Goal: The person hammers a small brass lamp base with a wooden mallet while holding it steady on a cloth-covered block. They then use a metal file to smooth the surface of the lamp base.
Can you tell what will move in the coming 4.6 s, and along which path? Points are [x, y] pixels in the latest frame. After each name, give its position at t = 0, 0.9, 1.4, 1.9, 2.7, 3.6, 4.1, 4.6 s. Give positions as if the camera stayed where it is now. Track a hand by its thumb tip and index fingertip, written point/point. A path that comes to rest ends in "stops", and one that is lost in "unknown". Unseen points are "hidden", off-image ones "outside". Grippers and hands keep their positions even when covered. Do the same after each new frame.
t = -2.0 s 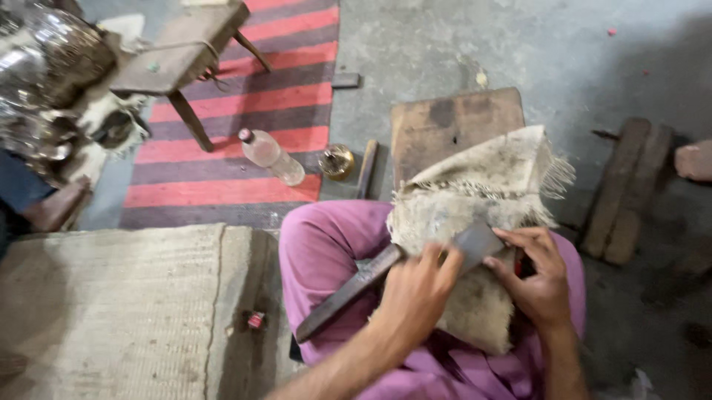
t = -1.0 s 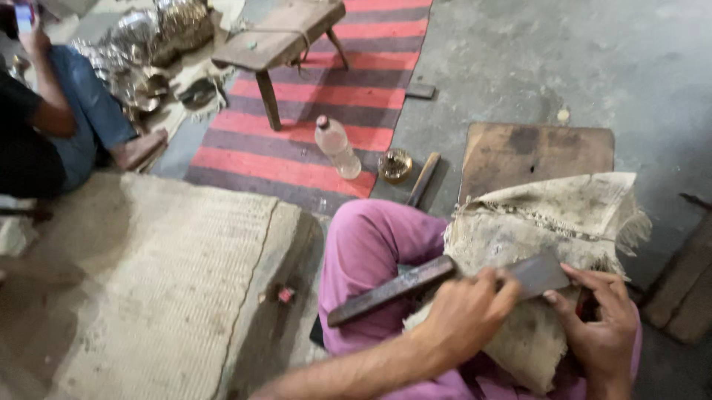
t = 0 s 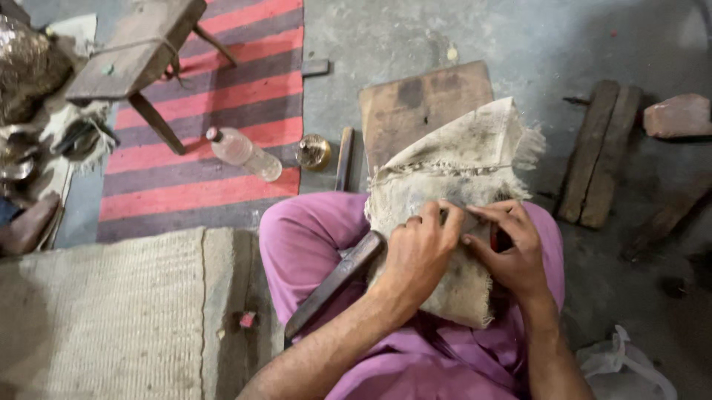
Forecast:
flat grey sharpening stone: [465, 223] [448, 238] [446, 238] [456, 218] [442, 227] [455, 221] [445, 225] hidden
left hand: [428, 240]/[436, 213] [428, 232]/[435, 214] [410, 260]/[423, 239] [428, 248]/[438, 227] [393, 262]/[404, 235] [428, 259]/[439, 230] [422, 263]/[431, 236] [431, 268]/[438, 249]
right hand: [461, 240]/[472, 207] [462, 250]/[473, 216] [462, 247]/[472, 215] [464, 238]/[474, 211] [460, 236]/[473, 207] [463, 241]/[473, 210] [460, 237]/[471, 205] [227, 238]/[108, 329]

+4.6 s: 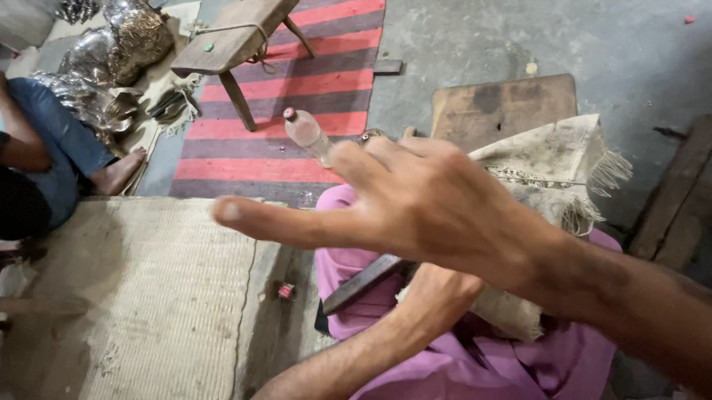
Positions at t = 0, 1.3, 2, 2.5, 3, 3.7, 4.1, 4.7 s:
small brass-coloured chisel bit: hidden hidden [464, 255] [473, 239] [474, 237] [476, 233] [480, 232] [463, 254]
left hand: [486, 269]/[496, 251] [477, 275]/[491, 253] [470, 272]/[490, 241] [472, 261]/[486, 240] [468, 259]/[483, 239] [463, 261]/[485, 233] [465, 260]/[487, 235] [464, 266]/[488, 239]
right hand: [331, 179]/[238, 226] [466, 225]/[423, 198] [526, 202]/[498, 154] [447, 144]/[369, 149] [390, 162]/[284, 198] [589, 194]/[585, 183] [573, 203]/[575, 188] [580, 205]/[578, 192]

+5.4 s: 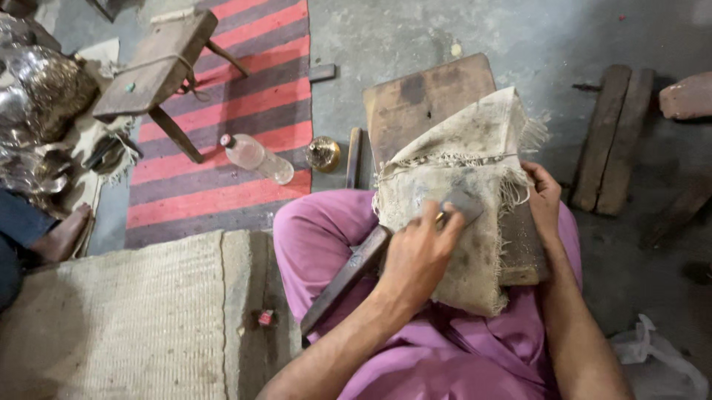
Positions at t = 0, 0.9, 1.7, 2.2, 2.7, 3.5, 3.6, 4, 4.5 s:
small brass-coloured chisel bit: [439, 217] [426, 235] [430, 220] [415, 235] [419, 234] [418, 235] [426, 226] [419, 233] [432, 216]

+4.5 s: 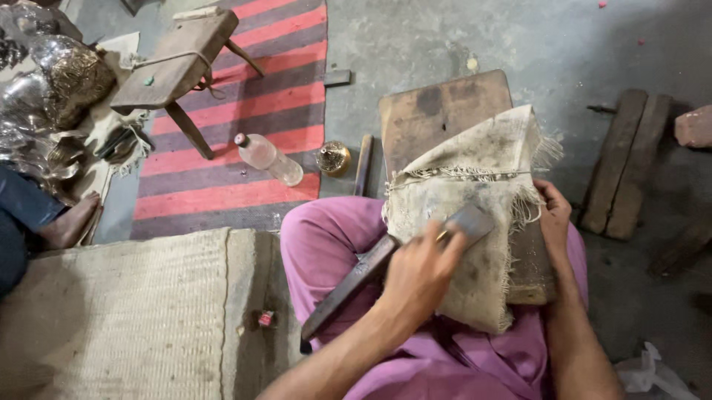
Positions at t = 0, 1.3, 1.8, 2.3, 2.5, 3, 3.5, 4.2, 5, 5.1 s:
left hand: [440, 258]/[452, 230] [442, 253]/[448, 229] [444, 250]/[450, 231] [436, 256]/[444, 233] [433, 256]/[439, 231] [434, 251]/[440, 231] [432, 257]/[441, 234] [442, 253]/[454, 230] [441, 250]/[448, 227] [444, 243]/[451, 222]

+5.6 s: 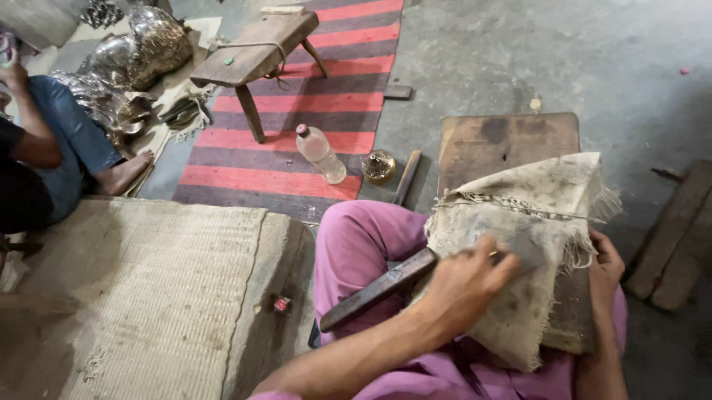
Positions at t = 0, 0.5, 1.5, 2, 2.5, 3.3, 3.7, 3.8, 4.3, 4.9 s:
small brass-coloured chisel bit: [494, 253] [474, 275] [484, 269] [501, 262] [499, 260] [505, 252] [506, 253] [499, 257] [482, 270] [494, 268]
left hand: [487, 279]/[502, 258] [476, 291]/[497, 265] [480, 288]/[499, 261] [484, 287]/[507, 262] [484, 287]/[506, 262] [490, 280]/[505, 256] [492, 276]/[506, 254] [487, 281]/[504, 256] [482, 288]/[500, 262] [485, 289]/[506, 263]

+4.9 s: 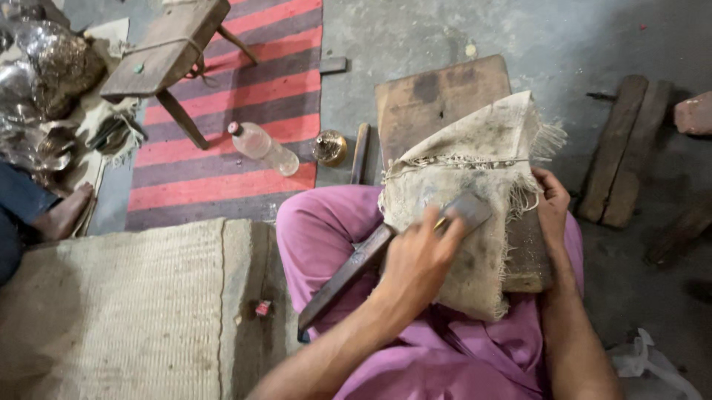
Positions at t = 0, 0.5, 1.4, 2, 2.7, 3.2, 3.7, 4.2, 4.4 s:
flat grey sharpening stone: [464, 214] [464, 214] [464, 214] [464, 214] [450, 213] [255, 235] [266, 259] stops
small brass-coloured chisel bit: [441, 222] [451, 210] hidden hidden hidden hidden hidden hidden hidden
small red tool handle: hidden hidden hidden [505, 303] [516, 254] hidden hidden hidden hidden
shiny conical brass lamp base: hidden hidden [63, 281] [63, 281] [63, 281] [63, 281] [57, 310] [52, 334] outside
left hand: [436, 244]/[450, 214] [439, 239]/[453, 210] [413, 159]/[421, 154] [491, 273]/[519, 234] [427, 240]/[418, 188] [261, 239]/[232, 213] [174, 249]/[136, 254] [143, 282]/[124, 286] [107, 282]/[99, 280]
right hand: [524, 179]/[521, 168] [524, 178]/[521, 167] [530, 171]/[526, 156] [538, 221]/[485, 228] [514, 214]/[508, 215] [433, 158]/[439, 151] [466, 157]/[485, 160] [455, 165]/[470, 161] [452, 168]/[467, 167]

